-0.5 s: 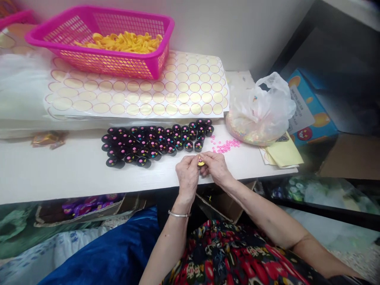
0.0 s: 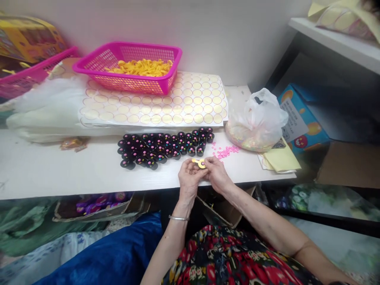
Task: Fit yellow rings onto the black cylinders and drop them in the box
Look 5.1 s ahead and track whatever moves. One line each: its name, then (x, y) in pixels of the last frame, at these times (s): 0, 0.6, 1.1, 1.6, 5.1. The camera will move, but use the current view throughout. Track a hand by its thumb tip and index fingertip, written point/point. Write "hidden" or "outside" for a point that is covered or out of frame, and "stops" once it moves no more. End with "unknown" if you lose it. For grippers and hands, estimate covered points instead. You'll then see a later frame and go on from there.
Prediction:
yellow plastic ring: (201, 164) (209, 177) (213, 183) (216, 189) hidden
black cylinder: (201, 169) (204, 178) (207, 184) (210, 189) hidden
left hand: (208, 171)/(195, 160) (214, 186)/(213, 173) (217, 192)/(219, 180) (220, 198)/(223, 187) (224, 129)/(223, 113)
right hand: (204, 161)/(206, 162) (210, 160)/(210, 170) (216, 183)/(209, 177) (219, 198)/(206, 187) (224, 122)/(219, 101)

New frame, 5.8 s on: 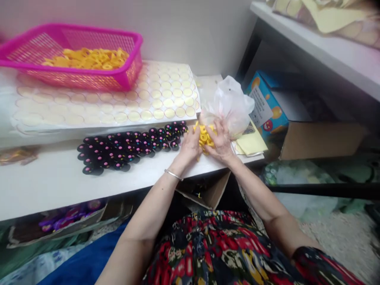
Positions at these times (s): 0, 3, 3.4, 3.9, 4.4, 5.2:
yellow plastic ring: hidden hidden (180, 152) (182, 144) (177, 142) hidden
black cylinder: hidden hidden hidden hidden (173, 149) (169, 167)
left hand: (198, 147)/(202, 131) (151, 186)/(149, 183) (173, 166)/(174, 168) (181, 162)/(181, 159) (175, 154)/(177, 152) (161, 210)/(159, 210)

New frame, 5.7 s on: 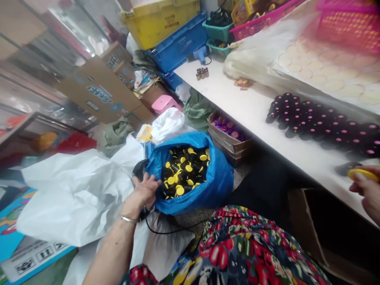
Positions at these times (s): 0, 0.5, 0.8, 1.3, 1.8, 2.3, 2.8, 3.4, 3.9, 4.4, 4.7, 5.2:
yellow plastic ring: hidden (358, 180) (340, 179) (337, 190) outside outside outside (363, 163) (365, 166) (365, 166) (372, 163) outside
black cylinder: (347, 169) (347, 169) (347, 169) (347, 169) (347, 169) (347, 169) (348, 163) (350, 164) (358, 170) (360, 172) (365, 171) (379, 182)
blue sack of black and yellow parts: (187, 173) (189, 172) (192, 172) (191, 171) (207, 162) (230, 149) stops
left hand: (150, 205)/(161, 190) (159, 174)/(164, 174) (174, 164)/(179, 155) (181, 159)/(184, 153) unknown

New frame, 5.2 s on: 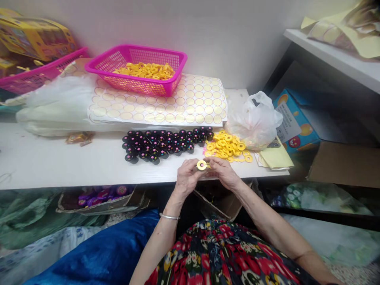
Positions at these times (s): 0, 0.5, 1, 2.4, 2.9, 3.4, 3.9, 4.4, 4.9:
yellow plastic ring: (202, 165) (209, 172) (210, 177) hidden hidden hidden hidden hidden hidden
black cylinder: (202, 170) (208, 177) hidden hidden hidden hidden hidden hidden hidden
black cylinder: hidden hidden hidden (196, 147) (200, 158) (199, 157) (199, 157) (199, 160) (200, 161)
yellow plastic ring: hidden hidden hidden hidden (223, 160) (215, 164) (201, 157) (202, 158) (201, 161)
left hand: (206, 171)/(204, 164) (208, 175)/(210, 172) (208, 180)/(214, 175) (199, 150)/(196, 152) (203, 164)/(198, 155) (208, 163)/(206, 160) (193, 153)/(194, 159) (200, 154)/(201, 155) (201, 153)/(202, 155)
right hand: (211, 162)/(205, 161) (211, 178)/(207, 164) (207, 182)/(207, 167) (198, 189)/(203, 190) (226, 164)/(227, 168) (216, 168)/(222, 174) (201, 161)/(201, 159) (201, 161)/(201, 161) (201, 151)/(201, 159)

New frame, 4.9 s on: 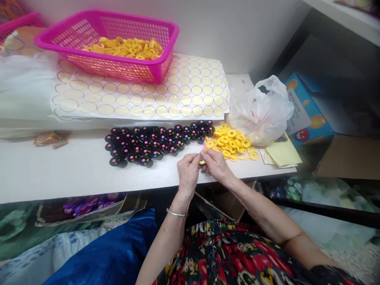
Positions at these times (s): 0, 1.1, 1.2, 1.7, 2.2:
black cylinder: (202, 166) (203, 166) (203, 167) (208, 181) hidden
yellow plastic ring: (202, 162) (202, 159) (202, 160) (209, 173) (237, 235)
left hand: (202, 154)/(203, 155) (210, 170)/(204, 155) (210, 167)/(205, 159) (208, 177)/(214, 169) (238, 242)/(239, 234)
right hand: (201, 152)/(201, 160) (206, 152)/(205, 158) (209, 155)/(207, 159) (208, 177)/(203, 165) (235, 245)/(226, 226)

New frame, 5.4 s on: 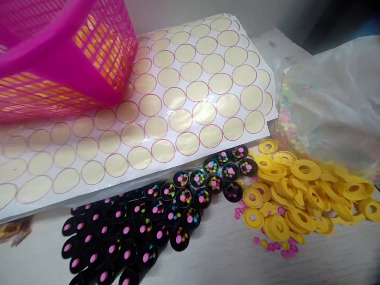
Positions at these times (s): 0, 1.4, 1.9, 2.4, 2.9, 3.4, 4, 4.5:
black cylinder: hidden hidden hidden hidden hidden hidden (184, 243) (246, 266)

